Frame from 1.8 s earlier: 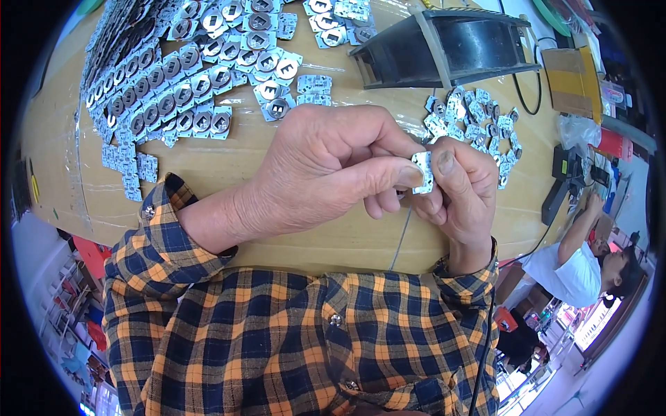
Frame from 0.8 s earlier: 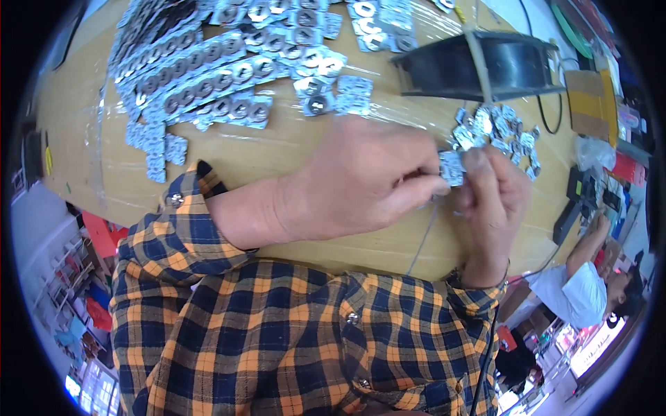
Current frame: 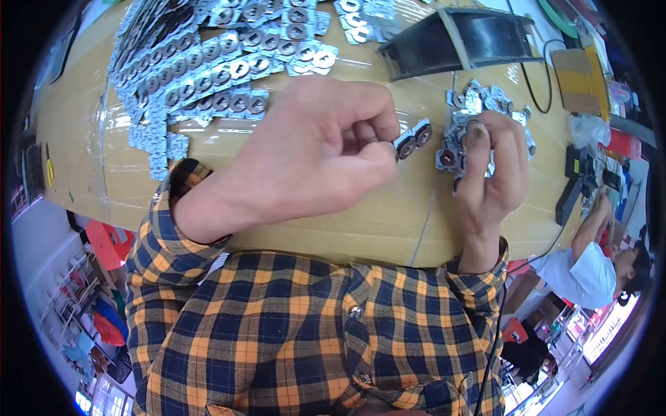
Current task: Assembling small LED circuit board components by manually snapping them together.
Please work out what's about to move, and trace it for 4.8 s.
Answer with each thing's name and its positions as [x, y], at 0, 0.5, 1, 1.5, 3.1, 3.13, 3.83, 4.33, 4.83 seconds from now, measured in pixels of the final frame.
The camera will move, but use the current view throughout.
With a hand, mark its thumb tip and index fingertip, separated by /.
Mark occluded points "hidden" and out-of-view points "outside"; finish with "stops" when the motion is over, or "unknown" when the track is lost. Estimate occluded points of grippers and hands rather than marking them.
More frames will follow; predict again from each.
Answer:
strip of LED circuit boards: [408, 144] [414, 173] [405, 176] [398, 183] [404, 172] [404, 172] [401, 176] [400, 186] [393, 165]
silver coin cell battery: [473, 128] [437, 148] [465, 136] [464, 138] [438, 174] [439, 175] [439, 183] hidden hidden
left hand: [376, 151]/[380, 145] [411, 162]/[409, 147] [406, 152]/[419, 108] [409, 175]/[407, 155] [404, 168]/[417, 158] [403, 169]/[416, 160] [397, 180]/[411, 171] [376, 180]/[386, 169] [401, 174]/[398, 170]
right hand: [474, 128]/[477, 136] [449, 142]/[435, 167] [471, 131]/[452, 156] [470, 134]/[453, 156] [457, 162]/[448, 184] [451, 167]/[445, 189] [446, 178]/[444, 197] [413, 201]/[422, 194] [427, 169]/[424, 171]

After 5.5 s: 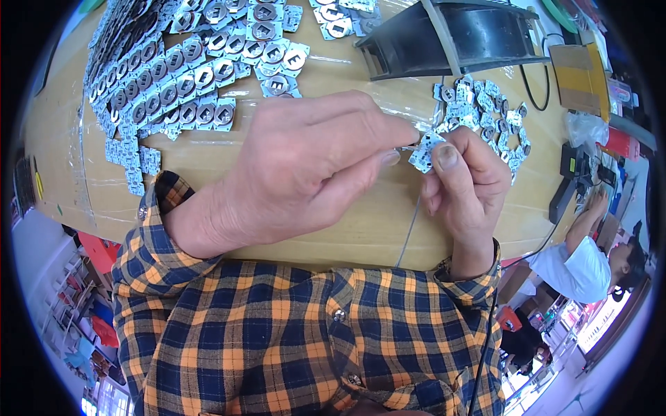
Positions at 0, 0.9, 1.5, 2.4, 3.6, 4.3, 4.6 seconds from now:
strip of LED circuit boards: [404, 148] [398, 147] [381, 168] [382, 184] [374, 168] [378, 167] [382, 165]
small LED circuit board: [426, 153] [418, 158] [422, 123] stops
small LED circuit board: hidden hidden hidden [428, 191] [421, 169] hidden hidden
left hand: [373, 151]/[405, 132] [373, 148]/[396, 131] [394, 176]/[410, 162] [401, 201]/[397, 187] [381, 173]/[390, 160] [401, 176]/[411, 161] [408, 183]/[405, 170]
right hand: [441, 145]/[436, 171] [434, 149]/[430, 174] [442, 163]/[438, 174] [440, 171]/[428, 203] [439, 153]/[432, 176] [410, 181]/[417, 187] [461, 160]/[440, 196]

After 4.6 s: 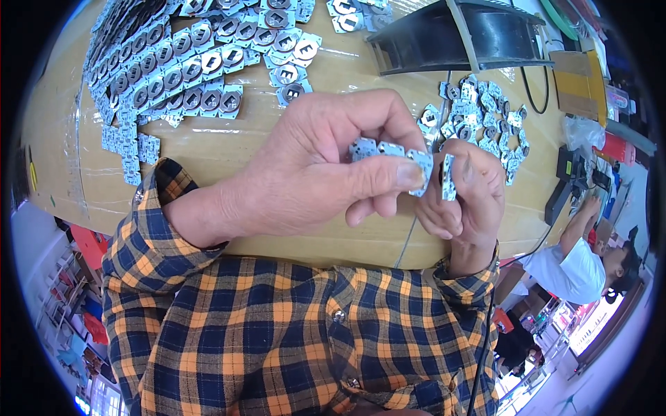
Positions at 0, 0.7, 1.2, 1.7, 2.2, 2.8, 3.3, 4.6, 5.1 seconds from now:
strip of LED circuit boards: [392, 158] [408, 150] [392, 160] [379, 140] [398, 166] [392, 174] hidden [387, 190] [382, 182]
silver coin cell battery: hidden hidden [456, 147] [466, 143] [437, 222] [431, 190] [458, 194] [452, 183] [436, 188]
small LED circuit board: [447, 177] [430, 162] [421, 183] [412, 203] [412, 203] [412, 194] [423, 186] [427, 207] [418, 204]
left hand: [418, 176]/[414, 164] [391, 158]/[409, 134] [397, 172]/[410, 159] [388, 152]/[395, 134] [381, 155]/[421, 153] [378, 173]/[412, 166] [390, 197]/[411, 184] [416, 204]/[414, 198] [405, 190]/[409, 185]
right hand: [468, 155]/[446, 192] [445, 153]/[431, 180] [467, 139]/[456, 168] [471, 145]/[463, 173] [429, 219]/[437, 207] [423, 194]/[430, 184] [443, 195]/[450, 188] [440, 191]/[435, 188] [426, 192]/[431, 202]

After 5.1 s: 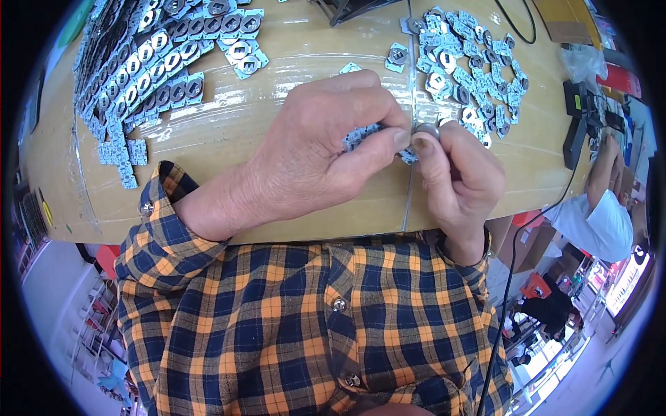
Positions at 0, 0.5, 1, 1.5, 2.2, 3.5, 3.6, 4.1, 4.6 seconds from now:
strip of LED circuit boards: [361, 135] hidden hidden hidden [380, 126] [357, 70] [361, 75] [372, 82] [371, 93]
silver coin cell battery: [427, 133] [453, 125] [450, 125] [471, 110] [427, 142] hidden hidden hidden hidden
small LED circuit board: [409, 154] [426, 130] [423, 127] [446, 128] hidden hidden hidden hidden hidden
left hand: [388, 139]/[392, 133] [389, 150]/[399, 127] [385, 145]/[397, 125] [323, 78]/[344, 57] [388, 142]/[406, 116] [360, 83]/[373, 64] [359, 91]/[376, 63] [363, 93]/[378, 61] [365, 104]/[383, 78]
right hand: [415, 139]/[424, 150] [442, 129]/[433, 142] [441, 128]/[431, 151] [466, 110]/[459, 133] [434, 139]/[424, 164] [429, 74]/[424, 118] [425, 77]/[423, 117] [415, 85]/[419, 123] [421, 84]/[421, 121]

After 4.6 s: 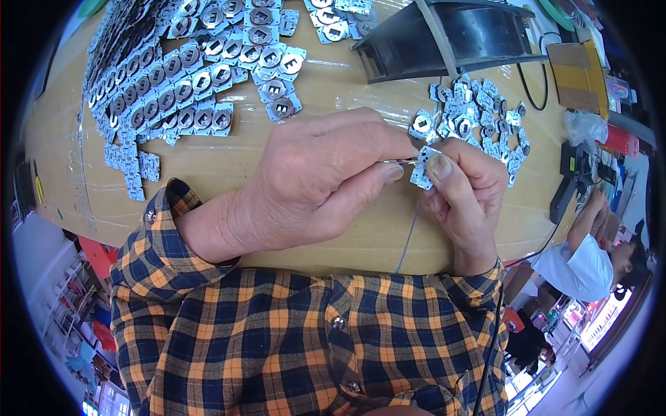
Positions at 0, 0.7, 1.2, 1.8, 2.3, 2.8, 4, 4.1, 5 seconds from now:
strip of LED circuit boards: [396, 161] [406, 161] [401, 185] [399, 157] [397, 160] [399, 170] [413, 174] [412, 171] [414, 178]
silver coin cell battery: hidden [441, 166] hidden hidden hidden hidden [462, 143] [462, 147] hidden
small LED circuit board: [425, 167] [429, 195] hidden hidden hidden hidden hidden hidden hidden
small LED circuit board: hidden hidden [429, 190] [415, 178] [415, 174] [419, 172] [439, 167] [439, 167] hidden
left hand: [388, 169]/[411, 150] [399, 163]/[410, 148] [402, 174]/[417, 169] [383, 162]/[405, 145] [381, 163]/[403, 147] [387, 174]/[404, 163] [398, 179]/[416, 155] [397, 177]/[413, 151] [401, 175]/[407, 163]
right hand: [440, 156]/[431, 186] [450, 158]/[442, 178] [441, 173]/[426, 210] [432, 162]/[416, 194] [431, 161]/[419, 192] [435, 155]/[421, 188] [469, 142]/[451, 167] [474, 140]/[453, 166] [434, 165]/[418, 188]

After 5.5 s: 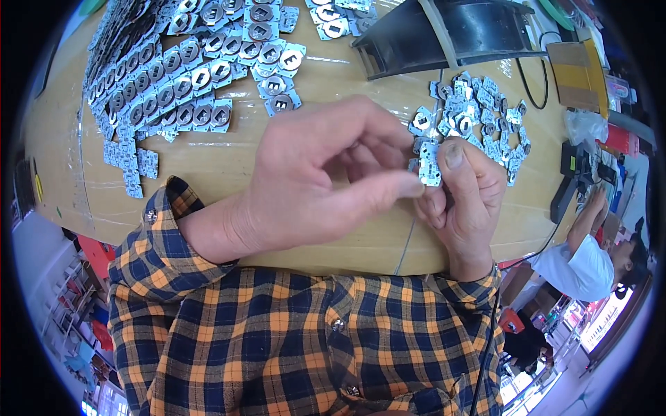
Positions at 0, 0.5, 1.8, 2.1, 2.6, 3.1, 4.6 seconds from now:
strip of LED circuit boards: hidden hidden hidden hidden hidden [300, 76] [367, 178]
left hand: [403, 172]/[404, 150] [398, 205]/[394, 175] [258, 111]/[279, 103] [229, 120]/[264, 74] [239, 95]/[272, 78] [281, 89]/[325, 37] [374, 187]/[376, 177]
right hand: [449, 148]/[427, 186] [497, 144]/[474, 159] [423, 150]/[431, 156] [434, 195]/[438, 204] outside outside [405, 174]/[414, 182]

